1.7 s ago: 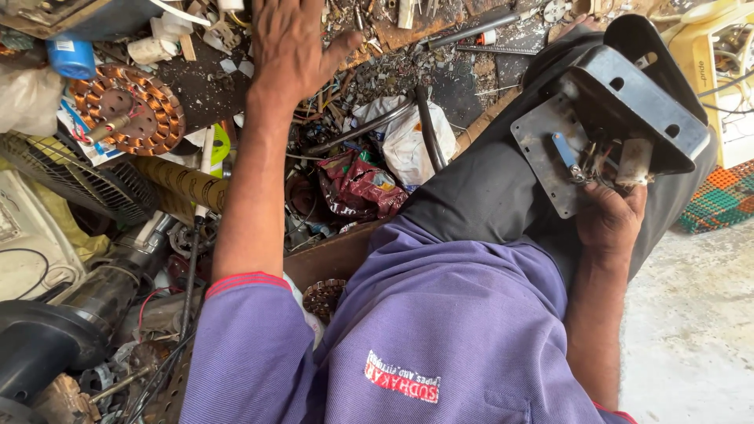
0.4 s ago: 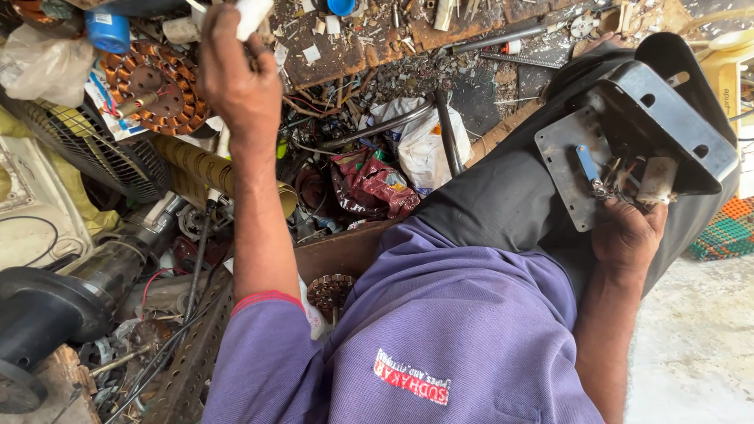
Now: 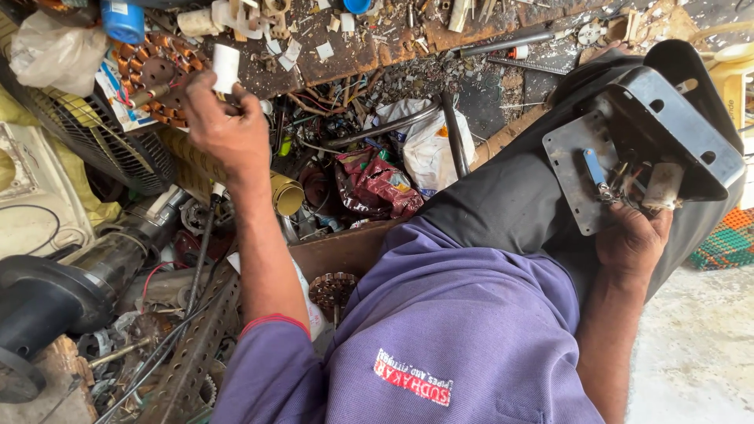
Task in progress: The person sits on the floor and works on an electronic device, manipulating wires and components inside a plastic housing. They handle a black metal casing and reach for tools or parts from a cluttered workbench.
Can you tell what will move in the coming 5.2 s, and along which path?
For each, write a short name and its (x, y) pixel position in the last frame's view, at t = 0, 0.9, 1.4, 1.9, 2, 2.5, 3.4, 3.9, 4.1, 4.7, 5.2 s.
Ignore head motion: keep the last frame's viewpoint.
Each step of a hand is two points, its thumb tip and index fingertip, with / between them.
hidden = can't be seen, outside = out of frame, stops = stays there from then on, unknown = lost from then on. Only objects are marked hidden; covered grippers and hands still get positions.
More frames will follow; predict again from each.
beige plastic fitting: (198, 22) (221, 6) (199, 9) hidden hidden hidden hidden hidden hidden hidden hidden
left hand: (229, 83)/(212, 74) (223, 11)/(217, 9) (194, 25)/(172, 6) (261, 56)/(256, 38) (266, 64)/(264, 49) (338, 25)/outside (305, 19)/outside (340, 5)/outside unknown

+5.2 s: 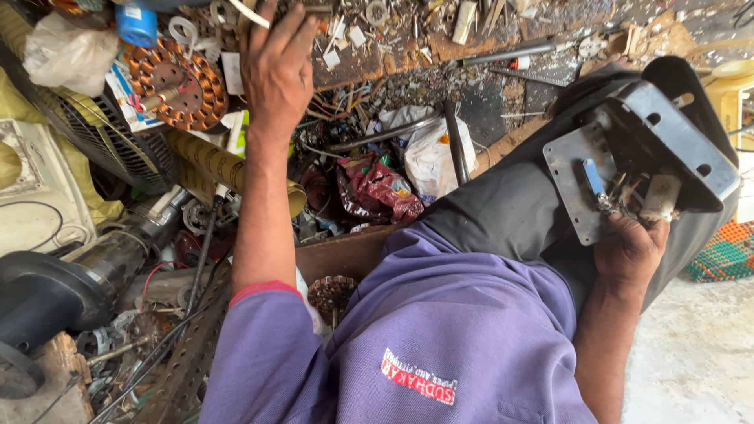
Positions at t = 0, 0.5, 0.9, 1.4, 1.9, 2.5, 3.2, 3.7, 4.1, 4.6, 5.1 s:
black metal casing with wired components: (641, 153) (639, 153) (635, 154) (636, 165) stops
left hand: (302, 45)/(308, 27) (258, 42)/(265, 35) (363, 58)/(342, 14) unknown
right hand: (616, 221)/(643, 177) (614, 220)/(646, 177) (612, 218)/(640, 178) (611, 226)/(640, 188) (611, 229)/(636, 194) (610, 232)/(640, 193) (611, 235)/(637, 197) (611, 235)/(642, 195) (609, 235)/(640, 194) (608, 233)/(634, 197) (606, 230)/(632, 197)

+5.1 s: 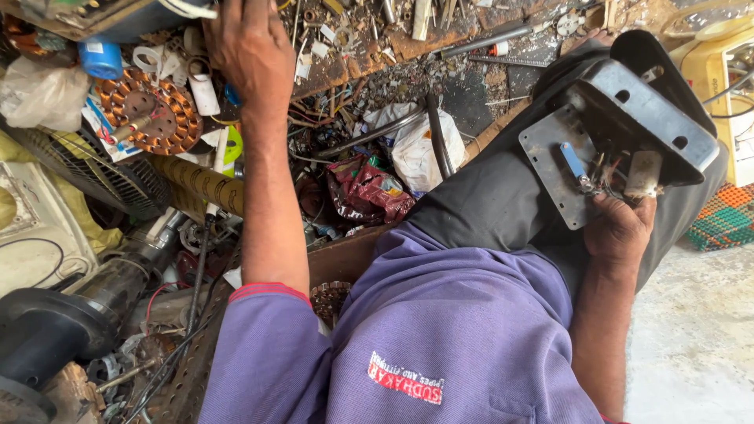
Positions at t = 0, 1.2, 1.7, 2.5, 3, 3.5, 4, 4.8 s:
black metal casing with wired components: (619, 130) (602, 132) (596, 140) (608, 135) (620, 140) (623, 142) (625, 141) (625, 133)
left hand: (273, 8)/outside outside unknown

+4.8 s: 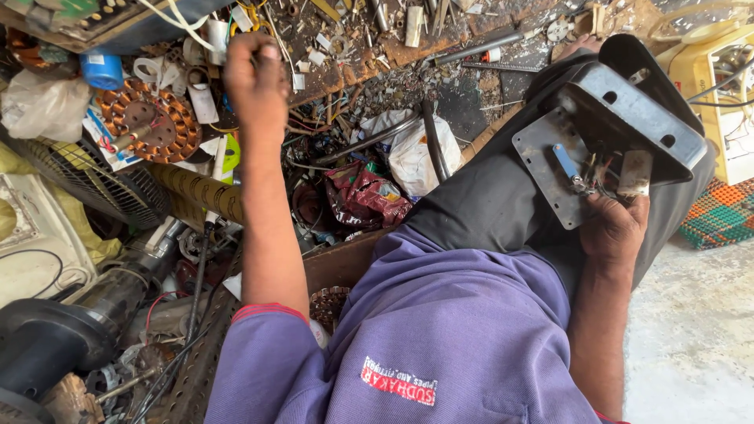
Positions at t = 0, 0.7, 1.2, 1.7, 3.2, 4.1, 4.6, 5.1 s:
black metal casing with wired components: (609, 132) (613, 135) (608, 142) (612, 137) (607, 144) (606, 148) (604, 147) (603, 154)
left hand: (271, 47)/(272, 41) (327, 41)/(321, 42) (292, 35)/(293, 33) (320, 50)/(320, 49) (383, 46)/(374, 37) (356, 20)/(353, 20) (360, 48)/(359, 41) (312, 23)/(317, 15)
right hand: (596, 198)/(617, 158) (595, 200)/(619, 158) (595, 204)/(618, 161) (597, 203)/(619, 163) (593, 207)/(613, 168) (590, 212)/(612, 171) (590, 211)/(610, 174) (593, 210)/(613, 166)

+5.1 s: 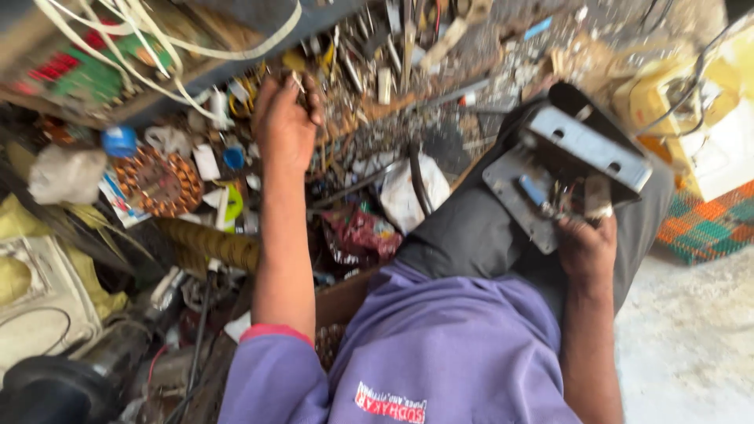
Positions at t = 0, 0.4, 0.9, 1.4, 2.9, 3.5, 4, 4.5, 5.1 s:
black metal casing with wired components: (567, 171) (556, 167) (561, 168) (560, 164) (569, 164) (577, 159) stops
left hand: (291, 82)/(295, 76) (286, 64)/(301, 71) unknown

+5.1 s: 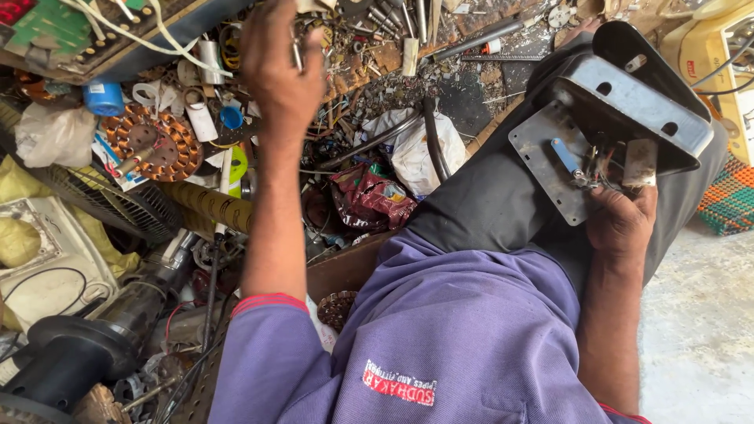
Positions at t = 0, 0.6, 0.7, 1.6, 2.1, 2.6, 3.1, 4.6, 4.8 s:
long cream cylindrical capacitor: hidden (241, 32) (241, 26) (256, 54) (263, 69) stops
left hand: (314, 26)/(298, 6) (243, 54)/(235, 48) (242, 49)/(231, 40) (301, 49)/(302, 12) (344, 59)/(346, 30) unknown

